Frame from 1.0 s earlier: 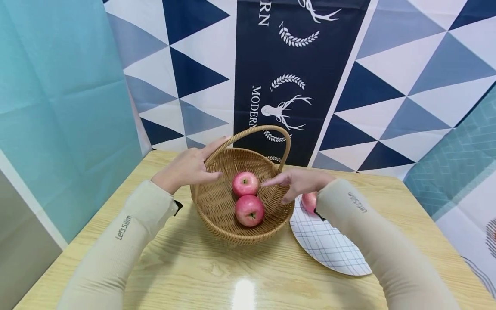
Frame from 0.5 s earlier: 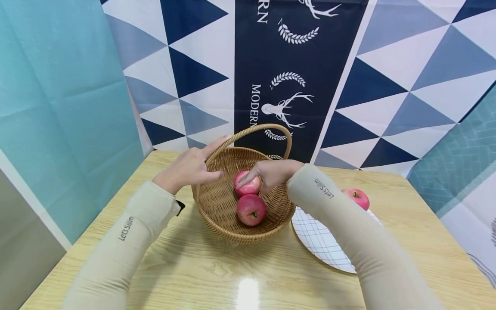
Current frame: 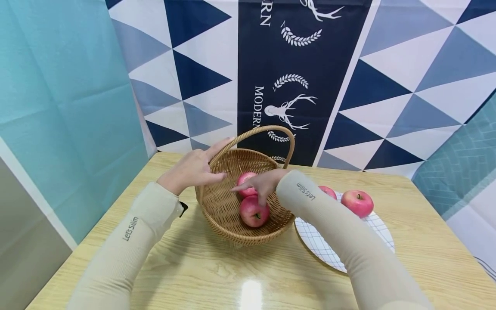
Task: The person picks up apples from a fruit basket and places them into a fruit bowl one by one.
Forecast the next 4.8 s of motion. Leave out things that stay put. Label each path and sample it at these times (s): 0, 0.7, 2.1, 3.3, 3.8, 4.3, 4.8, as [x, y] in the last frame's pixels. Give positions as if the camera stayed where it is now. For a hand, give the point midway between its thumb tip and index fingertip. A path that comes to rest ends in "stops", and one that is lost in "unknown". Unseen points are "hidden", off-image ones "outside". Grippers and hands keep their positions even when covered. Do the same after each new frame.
red apple: [254, 212] [254, 215] [253, 218] [267, 193] [266, 179] [283, 182] [317, 188]
right hand: [254, 200] [260, 213] [257, 221] [270, 195] [273, 180] [289, 179] [322, 185]

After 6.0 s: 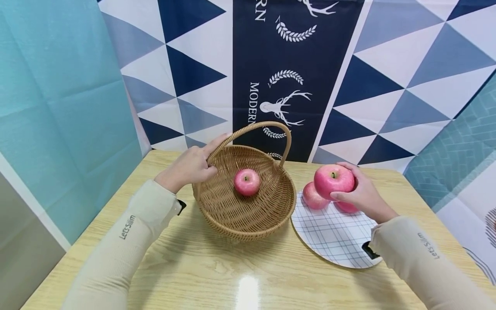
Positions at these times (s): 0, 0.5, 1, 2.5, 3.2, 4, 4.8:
red apple: [334, 182] [338, 186] [327, 195] [323, 218] [326, 220] stops
right hand: [341, 177] [345, 181] [337, 191] [327, 213] [332, 217] [336, 219] [339, 217]

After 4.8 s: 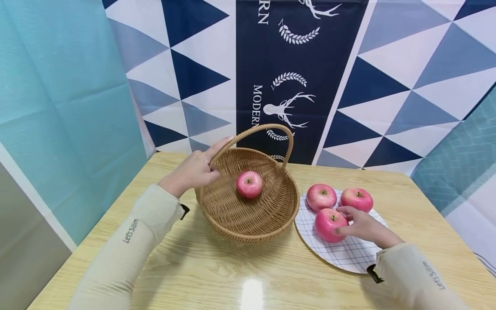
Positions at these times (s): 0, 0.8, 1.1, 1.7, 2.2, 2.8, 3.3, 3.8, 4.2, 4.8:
red apple: [250, 184] [250, 184] [250, 184] [250, 184] [250, 184] [250, 184] [250, 184] [250, 184] [250, 184] [260, 200]
left hand: [231, 155] [231, 156] [231, 155] [232, 155] [232, 155] [233, 155] [233, 156] [238, 162] [239, 165] [243, 176]
right hand: [343, 220] [329, 188] [321, 179] [301, 169] [279, 159] [257, 153] [258, 162] [255, 172] [252, 178] [256, 197]

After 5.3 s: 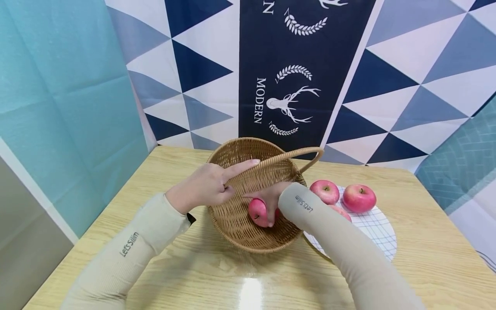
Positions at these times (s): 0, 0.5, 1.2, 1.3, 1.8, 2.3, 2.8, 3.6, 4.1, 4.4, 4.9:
red apple: [262, 212] [259, 215] [252, 210] [252, 207] [250, 197] [248, 177] [255, 182] [285, 191] [314, 197] [326, 200] [362, 199]
right hand: [262, 210] [259, 216] [253, 211] [253, 208] [254, 201] [252, 174] [262, 178] [288, 184] [316, 190] [328, 194] [365, 192]

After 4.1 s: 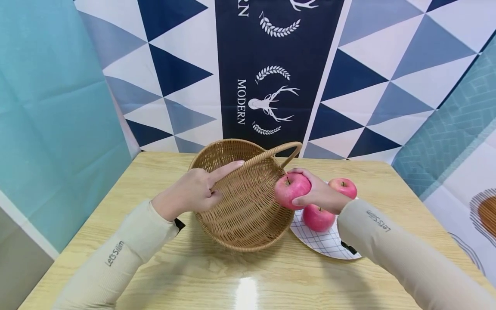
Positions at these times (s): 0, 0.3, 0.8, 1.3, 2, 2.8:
red apple: [293, 190] [304, 193] [339, 190] [364, 197] [358, 208] [350, 213]
left hand: [235, 178] [236, 177] [235, 177] [232, 176] [230, 177] [215, 161]
right hand: [298, 185] [309, 188] [344, 185] [370, 190] [366, 202] [356, 208]

